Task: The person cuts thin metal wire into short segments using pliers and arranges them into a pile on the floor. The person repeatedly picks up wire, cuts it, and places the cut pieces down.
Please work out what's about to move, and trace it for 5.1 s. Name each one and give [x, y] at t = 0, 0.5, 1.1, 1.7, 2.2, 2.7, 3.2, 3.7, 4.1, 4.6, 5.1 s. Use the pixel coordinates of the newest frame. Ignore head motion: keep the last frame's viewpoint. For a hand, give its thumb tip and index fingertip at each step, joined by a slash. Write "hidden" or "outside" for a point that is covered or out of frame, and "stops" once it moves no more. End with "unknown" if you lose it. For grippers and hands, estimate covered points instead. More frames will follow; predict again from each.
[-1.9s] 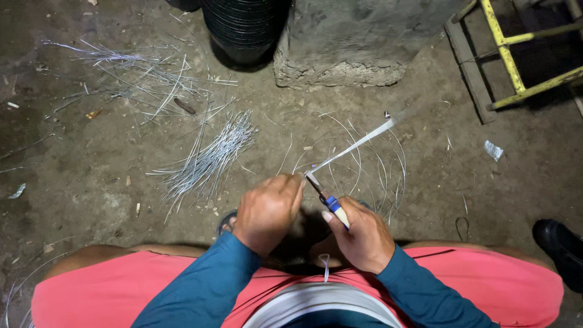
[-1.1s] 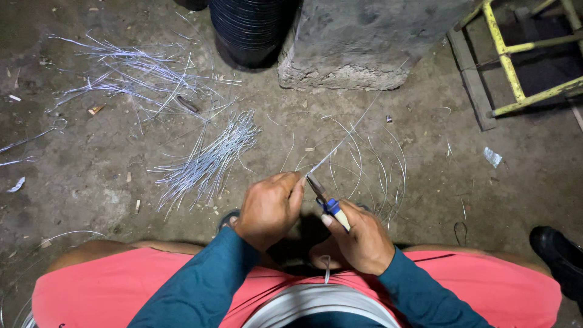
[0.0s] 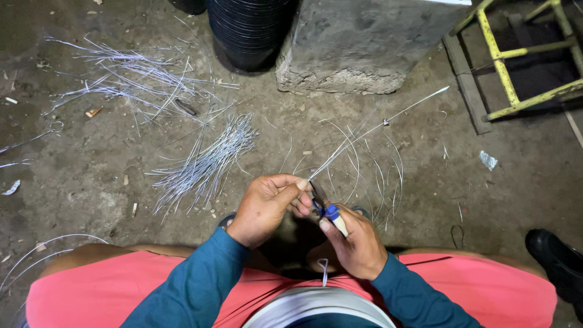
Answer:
pliers with blue and cream handles: [331, 211] [332, 211] [333, 207] [309, 239] [323, 220] stops
bunch of thin wires twisted together: [344, 149] [344, 151] [340, 153] [331, 127] [344, 147] [288, 134] [281, 135] [325, 165] [326, 167] [324, 180] [312, 173]
left hand: [301, 185]/[310, 191] [303, 185]/[312, 191] [304, 185]/[315, 190] [305, 189]/[312, 183] [311, 205]/[310, 203] [291, 166]/[298, 164] [278, 145]/[285, 142] [314, 177]/[314, 174] [314, 179]/[314, 178] [316, 189]/[319, 182] [310, 177]/[314, 171]
right hand: [324, 224]/[322, 207] [323, 221]/[324, 211] [323, 217]/[327, 206] [316, 256]/[320, 241] [322, 198]/[320, 197] [302, 230]/[301, 232] [298, 242]/[300, 240] [335, 165]/[331, 161] [335, 171]/[332, 159] [331, 186]/[327, 180] [315, 173]/[323, 173]

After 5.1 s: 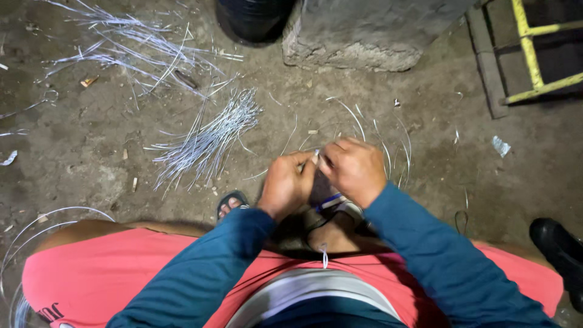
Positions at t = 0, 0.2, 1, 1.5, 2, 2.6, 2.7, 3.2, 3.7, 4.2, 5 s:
bunch of thin wires twisted together: [316, 157] [310, 149] [173, 69] [137, 82] stops
bunch of thin wires twisted together: hidden hidden hidden hidden [238, 131] [252, 121] [253, 114] [253, 68] [218, 90] [236, 104] [296, 119]
left hand: [315, 161]/[318, 155] [307, 161]/[312, 152] [188, 99]/[194, 101] [228, 136]/[224, 129] [247, 139]/[247, 135] [257, 125]/[253, 121] [256, 118]/[254, 116] [253, 66]/[251, 62] [215, 93]/[216, 89] [230, 85]/[231, 77] [295, 109]/[297, 105]
right hand: [320, 157]/[329, 157] [322, 139]/[328, 140] [349, 175]/[349, 172] [301, 151]/[299, 138] [293, 138]/[293, 133] [291, 139]/[296, 139] [293, 139]/[298, 140] [290, 139]/[293, 142] [289, 137]/[291, 138] [286, 123]/[286, 120] [303, 119]/[301, 118]

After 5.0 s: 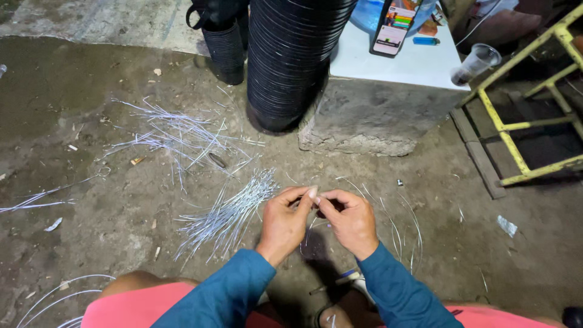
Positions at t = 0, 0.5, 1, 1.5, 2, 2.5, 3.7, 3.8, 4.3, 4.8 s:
bunch of thin wires twisted together: [314, 200] [335, 210] [357, 206] [349, 201] [345, 203] [346, 204] [341, 215] [344, 218] [349, 220] [350, 219]
left hand: [314, 193]/[315, 190] [333, 211]/[342, 210] [333, 231]/[346, 233] [332, 224]/[344, 227] [335, 222]/[345, 222] [336, 221]/[346, 224] [340, 217]/[338, 201] [340, 219]/[344, 211] [347, 226]/[345, 218] [348, 229]/[345, 226]
right hand: [320, 201]/[318, 200] [336, 217]/[332, 221] [381, 181]/[377, 182] [381, 161]/[379, 165] [374, 163]/[371, 166] [377, 157]/[377, 161] [352, 203]/[350, 204] [354, 208]/[351, 209] [356, 215]/[354, 218] [357, 214]/[354, 215]

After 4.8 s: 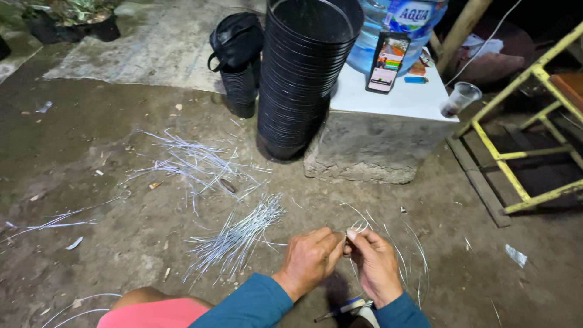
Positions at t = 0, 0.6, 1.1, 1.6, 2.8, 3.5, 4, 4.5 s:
bunch of thin wires twisted together: [345, 237] [340, 234] [339, 237] [337, 241] [328, 240] [335, 252] [332, 244] [336, 253]
left hand: [343, 244]/[340, 242] [336, 241]/[334, 235] [333, 244]/[335, 234] [333, 247]/[335, 239] [326, 243]/[326, 238] [328, 258]/[331, 255] [328, 244]/[326, 241] [331, 259]/[334, 260]
right hand: [353, 235]/[350, 235] [348, 235]/[343, 236] [359, 235]/[353, 235] [356, 240]/[350, 237] [330, 251]/[332, 245] [339, 253]/[338, 256] [335, 257]/[335, 251] [347, 248]/[348, 245]

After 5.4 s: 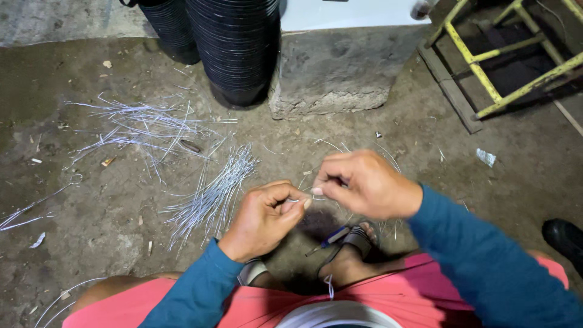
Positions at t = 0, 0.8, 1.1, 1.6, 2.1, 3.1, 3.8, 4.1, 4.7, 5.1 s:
bunch of thin wires twisted together: [311, 198] [321, 211] [319, 210] [313, 200] [310, 193] [312, 204] [314, 210] [321, 219] [317, 209] [325, 220]
left hand: [305, 205]/[305, 202] [314, 217]/[315, 217] [312, 217]/[314, 216] [306, 206]/[306, 197] [304, 198]/[302, 195] [303, 210]/[302, 209] [309, 218]/[303, 214] [313, 226]/[310, 220] [309, 215]/[309, 215] [316, 226]/[316, 222]
right hand: [322, 192]/[324, 188] [331, 204]/[321, 198] [324, 201]/[324, 201] [324, 207]/[313, 208] [317, 203]/[320, 198] [331, 201]/[324, 189] [324, 214]/[326, 207] [326, 223]/[327, 226] [325, 218]/[326, 209] [328, 214]/[333, 223]

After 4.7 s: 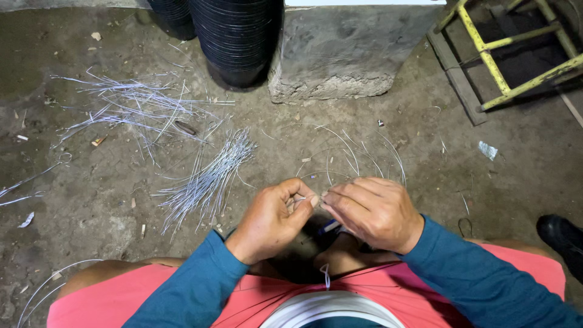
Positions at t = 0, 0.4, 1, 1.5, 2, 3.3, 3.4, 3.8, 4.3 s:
pliers with blue and cream handles: [326, 229] [326, 229] [326, 229] [326, 229] [326, 229] [326, 229] [326, 229] [313, 219] [298, 207]
bunch of thin wires twisted together: [320, 198] [327, 209] [324, 201] [331, 225] [334, 226] [316, 148] [309, 148] [331, 145] [334, 118]
left hand: [310, 204]/[310, 203] [318, 215]/[318, 211] [314, 210]/[313, 206] [321, 234]/[314, 230] [323, 243]/[318, 238] [305, 205]/[309, 198] [305, 203]/[305, 200] [293, 191]/[293, 183] [280, 181]/[279, 166]
right hand: [328, 207]/[329, 198] [330, 204]/[334, 212] [332, 209]/[333, 199] [338, 231]/[344, 224] [341, 233]/[347, 234] [321, 188]/[309, 193] [315, 193]/[309, 197] [322, 237]/[323, 237] [313, 224]/[299, 210]

